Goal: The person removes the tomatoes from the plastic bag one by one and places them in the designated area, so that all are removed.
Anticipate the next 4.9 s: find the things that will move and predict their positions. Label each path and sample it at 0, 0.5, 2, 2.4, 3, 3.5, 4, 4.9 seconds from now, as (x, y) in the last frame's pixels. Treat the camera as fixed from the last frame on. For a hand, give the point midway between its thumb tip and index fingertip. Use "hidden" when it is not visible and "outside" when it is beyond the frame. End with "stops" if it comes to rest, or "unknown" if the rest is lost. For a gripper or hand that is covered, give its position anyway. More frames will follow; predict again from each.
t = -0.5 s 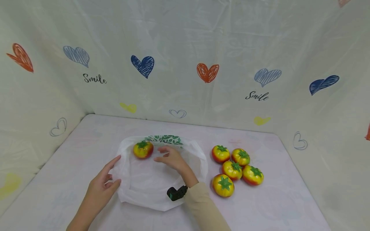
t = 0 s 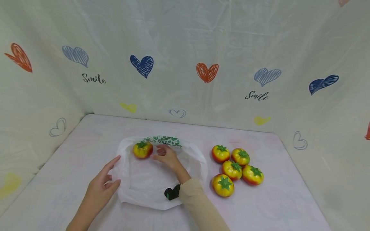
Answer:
yellow and red tomato: (143, 150) (143, 149) (139, 156) (138, 157) (139, 158) (140, 160) (142, 161) (155, 172)
right hand: (151, 153) (144, 150) (136, 155) (137, 156) (133, 159) (134, 161) (138, 161) (152, 173)

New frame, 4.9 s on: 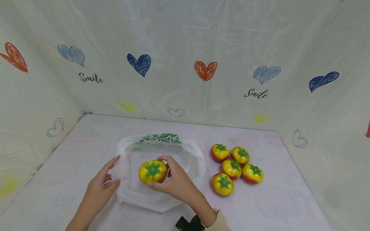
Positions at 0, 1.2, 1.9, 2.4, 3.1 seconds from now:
yellow and red tomato: (153, 173) (199, 179) (225, 182) (239, 184) (247, 190)
right hand: (150, 173) (198, 178) (225, 181) (240, 183) (247, 190)

